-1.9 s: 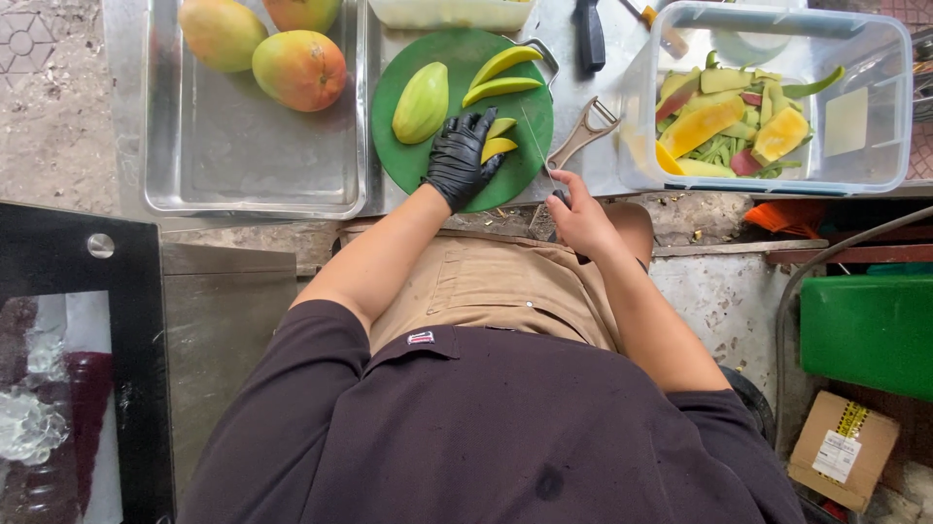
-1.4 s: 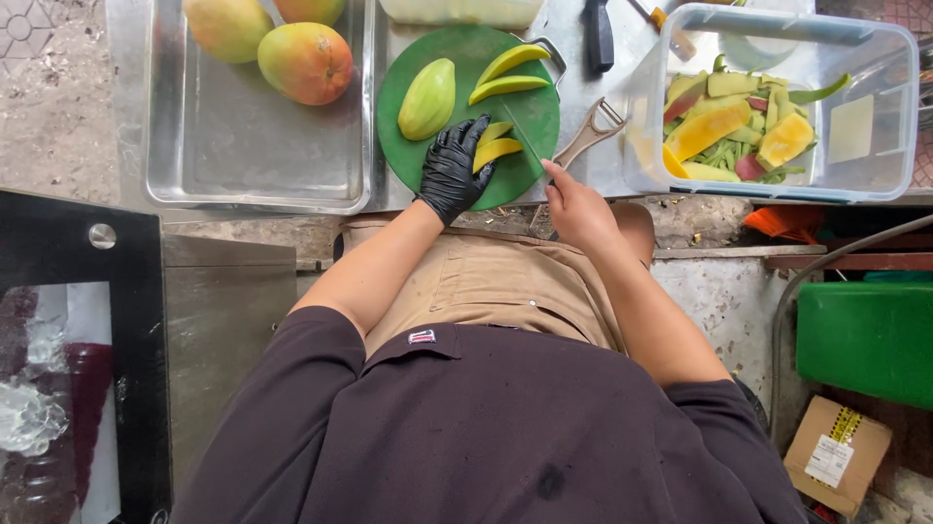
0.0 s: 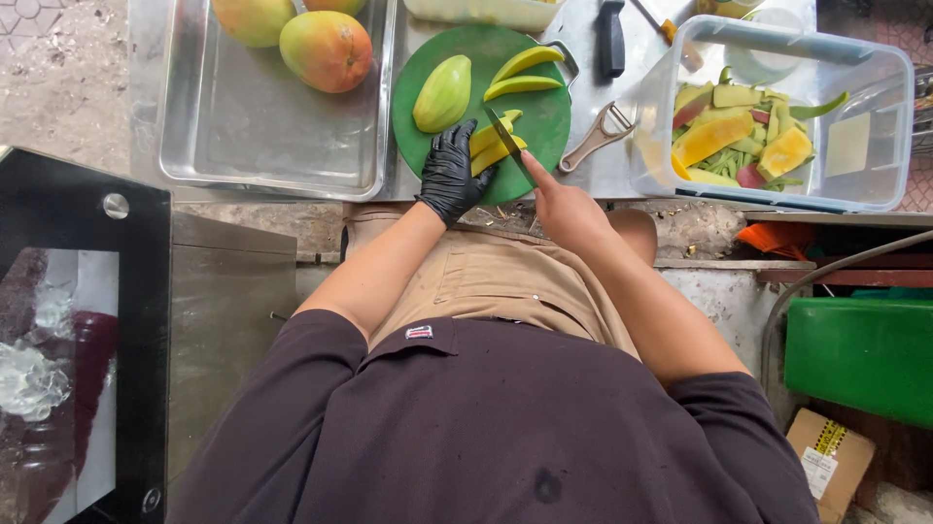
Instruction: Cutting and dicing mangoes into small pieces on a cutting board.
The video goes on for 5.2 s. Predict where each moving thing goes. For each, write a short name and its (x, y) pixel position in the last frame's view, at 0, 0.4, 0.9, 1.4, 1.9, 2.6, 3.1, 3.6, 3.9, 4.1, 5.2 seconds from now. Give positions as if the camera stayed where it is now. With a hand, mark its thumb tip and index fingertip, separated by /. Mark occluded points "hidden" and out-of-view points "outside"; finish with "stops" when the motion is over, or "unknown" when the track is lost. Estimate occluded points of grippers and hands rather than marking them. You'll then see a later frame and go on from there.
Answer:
black-handled kitchen knife: (520, 157) (521, 161) (518, 167) (515, 165) (542, 165) (548, 167) (547, 156) (569, 49) (583, 120) (575, 158) (523, 165)
pair of mango slices: (494, 143) (498, 146) (486, 150) (481, 151) (473, 151) (473, 151) (473, 151) (473, 151) (482, 154) (500, 148) (499, 149)
handful of diced mango: hidden hidden (505, 123) (505, 123) (507, 112) (516, 117) (522, 99) hidden hidden hidden hidden
left hand: (492, 165)/(471, 120) (501, 166)/(474, 108) (490, 170)/(472, 127) (483, 165)/(468, 129) (532, 203)/(529, 131) (511, 140)/(507, 76) (531, 127)/(531, 67) (494, 36)/(491, 20) (473, 189)/(470, 134) (493, 174)/(491, 125) (497, 166)/(488, 129)
right hand: (539, 195)/(528, 151) (538, 195)/(531, 150) (539, 201)/(527, 158) (540, 198)/(517, 159) (561, 204)/(527, 169) (563, 183)/(565, 154) (562, 164)/(558, 133) (568, 99)/(561, 62) (581, 158)/(600, 114) (568, 189)/(592, 145) (542, 202)/(531, 155)

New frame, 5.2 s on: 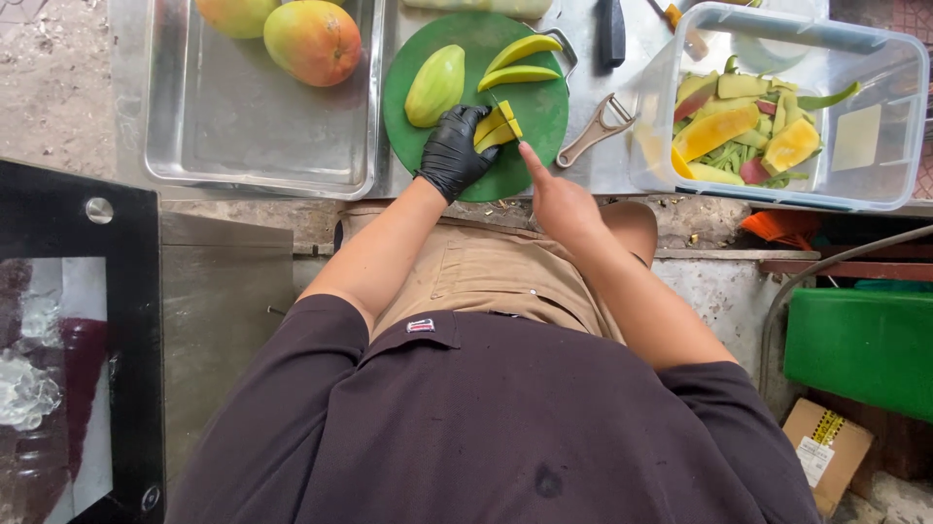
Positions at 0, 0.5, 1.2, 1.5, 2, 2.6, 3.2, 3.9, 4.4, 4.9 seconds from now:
black-handled kitchen knife: (522, 147) (522, 149) (509, 148) (514, 143) (513, 147) (515, 164) (553, 160) (532, 172) (517, 183) (482, 17)
handful of diced mango: hidden hidden hidden (508, 119) (508, 119) (508, 119) (503, 113) (516, 126) (496, 131) outside
left hand: (495, 147)/(485, 109) (496, 149)/(482, 115) (485, 152)/(469, 129) (489, 158)/(470, 129) (487, 157)/(469, 135) (481, 148)/(467, 131) (524, 191)/(520, 114) (538, 157)/(512, 89) (511, 130)/(503, 104) outside
right hand: (540, 186)/(530, 136) (540, 188)/(527, 142) (533, 190)/(520, 144) (540, 182)/(526, 133) (535, 184)/(520, 135) (536, 194)/(525, 149) (577, 208)/(547, 175) (538, 194)/(544, 160) (518, 200)/(517, 163) (488, 34)/outside

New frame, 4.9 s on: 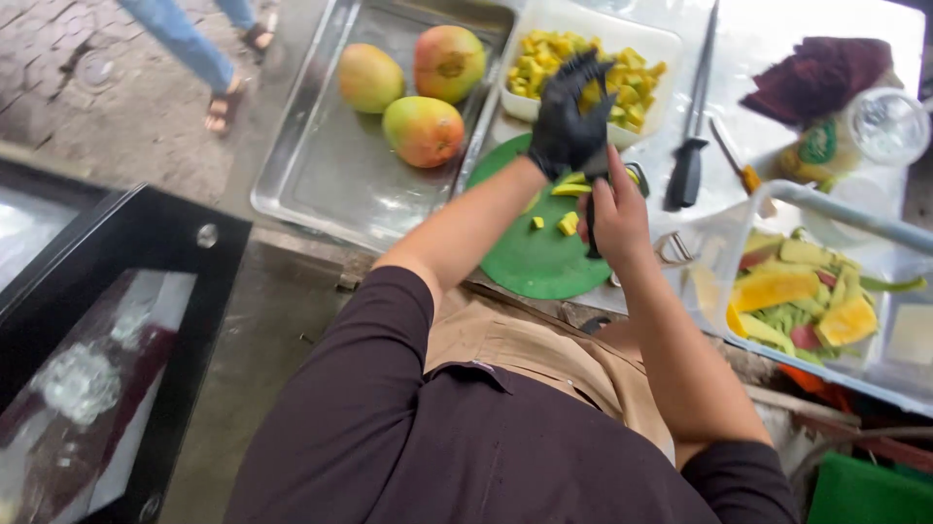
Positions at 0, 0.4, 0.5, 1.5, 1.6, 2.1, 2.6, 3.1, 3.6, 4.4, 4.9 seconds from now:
black-handled kitchen knife: (596, 169) (629, 234) (625, 284) (602, 205) (606, 155) (631, 229) (625, 239) (650, 248) (654, 239) (650, 245) (597, 278)
peeled mango half: (537, 212) (537, 212) (537, 212) (537, 212) (537, 212) (559, 205) (567, 191) (571, 187) (574, 193) (539, 169) (551, 165)
few small mango cubes: (561, 223) (561, 223) (561, 223) (587, 137) hidden hidden hidden hidden hidden hidden hidden
left hand: (613, 96)/(610, 63) (595, 100)/(590, 88) (578, 190)/(576, 177) (578, 154)/(596, 116) (561, 124)/(584, 85) (566, 237)/(565, 181) (569, 218)/(572, 166) (574, 206)/(573, 152) (581, 214)/(580, 156) (556, 154)/(549, 140) (528, 110)/(557, 77)
right hand: (598, 185)/(610, 146) (639, 266)/(647, 235) (638, 320)/(643, 289) (611, 240)/(623, 203) (607, 211)/(620, 168) (618, 282)/(632, 247) (609, 289)/(646, 255) (624, 295)/(666, 261) (628, 287)/(671, 254) (648, 275)/(631, 269) (605, 327)/(613, 277)

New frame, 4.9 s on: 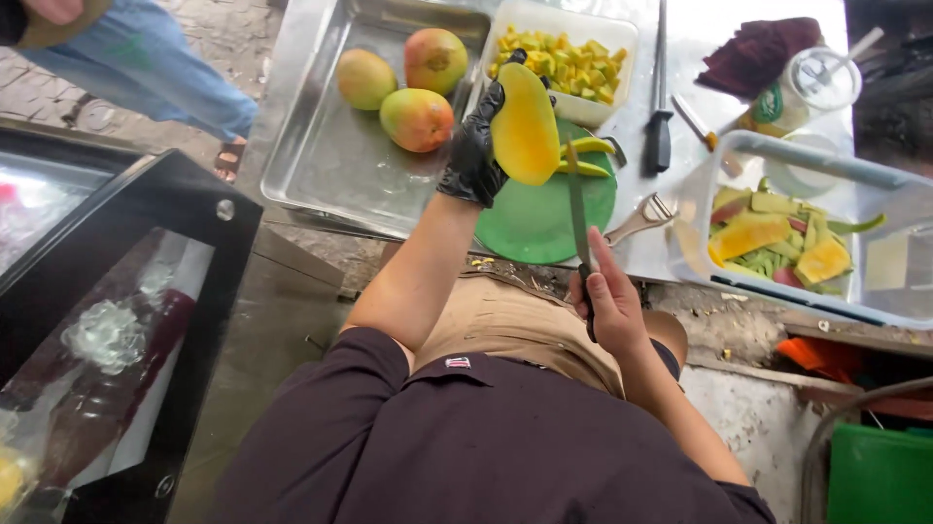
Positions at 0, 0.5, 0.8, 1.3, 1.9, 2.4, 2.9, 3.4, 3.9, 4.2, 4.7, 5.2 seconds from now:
black-handled kitchen knife: (580, 233) (567, 238) (554, 194) (541, 183) (544, 201) (588, 189) (598, 191) (546, 216) (544, 206) (540, 179) (528, 160) (529, 146)
peeled mango half: (525, 124) (544, 151) (547, 173) (543, 188) (532, 210) (510, 206) (504, 184) (504, 110) (515, 123) (523, 138) (521, 164) (532, 180)
left hand: (499, 85)/(522, 55) (522, 109)/(547, 88) (524, 135)/(549, 127) (520, 160)/(535, 159) (528, 188)/(538, 186) (520, 179)/(538, 176) (496, 142)/(514, 128) (501, 58)/(522, 38) (504, 74)/(523, 51) (515, 93)/(538, 74) (516, 116)/(536, 84) (511, 136)/(541, 138)
right hand: (593, 276)/(595, 231) (572, 270)/(586, 224) (565, 238)/(582, 192) (568, 224)/(571, 174) (558, 225)/(563, 193) (602, 200)/(596, 206) (608, 215)/(623, 189) (561, 266)/(574, 210) (553, 249)/(566, 202) (548, 226)/(567, 178) (541, 215)/(554, 165) (556, 203)/(560, 153)

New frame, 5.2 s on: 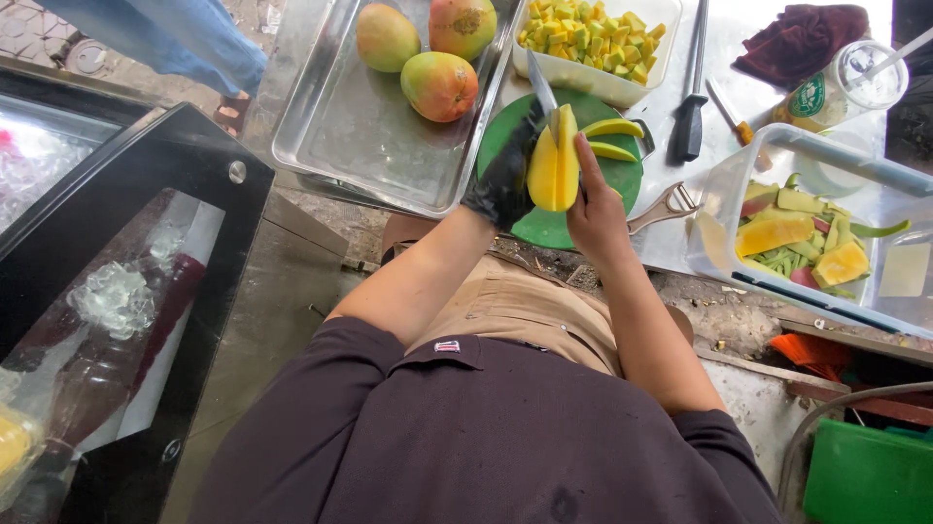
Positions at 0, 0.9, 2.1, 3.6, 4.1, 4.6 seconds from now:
black-handled kitchen knife: (551, 124) (626, 171) (599, 176) (594, 90) (586, 121) (762, 104)
peeled mango half: (554, 160) (543, 135) (584, 53) (595, 117) stops
left hand: (534, 113)/(564, 116) (557, 145)/(533, 133) (575, 2)/outside (560, 58)/(602, 47) (604, 157)/(607, 134) (595, 157)/(584, 131)
right hand: (574, 186)/(584, 134) (618, 208)/(655, 163) (608, 236)/(619, 182) (600, 176)/(625, 121) (599, 181)/(671, 120) (725, 173)/(826, 141)

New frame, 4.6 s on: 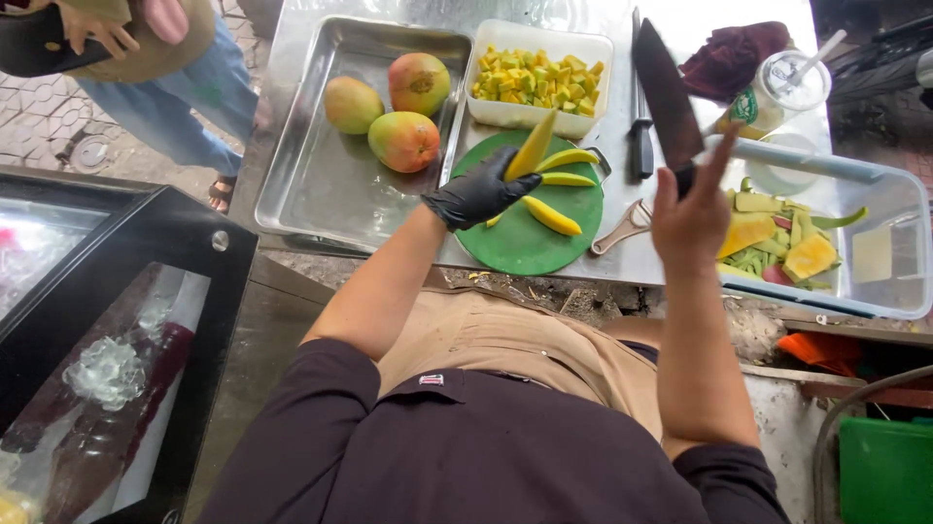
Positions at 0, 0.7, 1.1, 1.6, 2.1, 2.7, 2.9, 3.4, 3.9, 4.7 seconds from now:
black-handled kitchen knife: (672, 116) (667, 187) (643, 199) (613, 234) (576, 231) (579, 231) (571, 233) (572, 229) (572, 222) (555, 230)
peeled mango half: (531, 147) (506, 127) (508, 137) (502, 153) stops
left hand: (539, 180)/(530, 161) (504, 144)/(490, 132) (511, 159)/(491, 149) (549, 230)/(560, 203) (544, 231)/(544, 215) (531, 240)/(542, 210) (528, 236)/(538, 217) (533, 235)/(533, 221) stops
right hand: (658, 180)/(730, 140) (658, 235)/(723, 206) (639, 244)/(698, 213) (611, 273)/(619, 247) (595, 272)/(583, 232) (590, 261)/(583, 225) (588, 268)/(579, 231) (590, 262)/(581, 223) (587, 250)/(578, 213) (575, 259)/(564, 223)

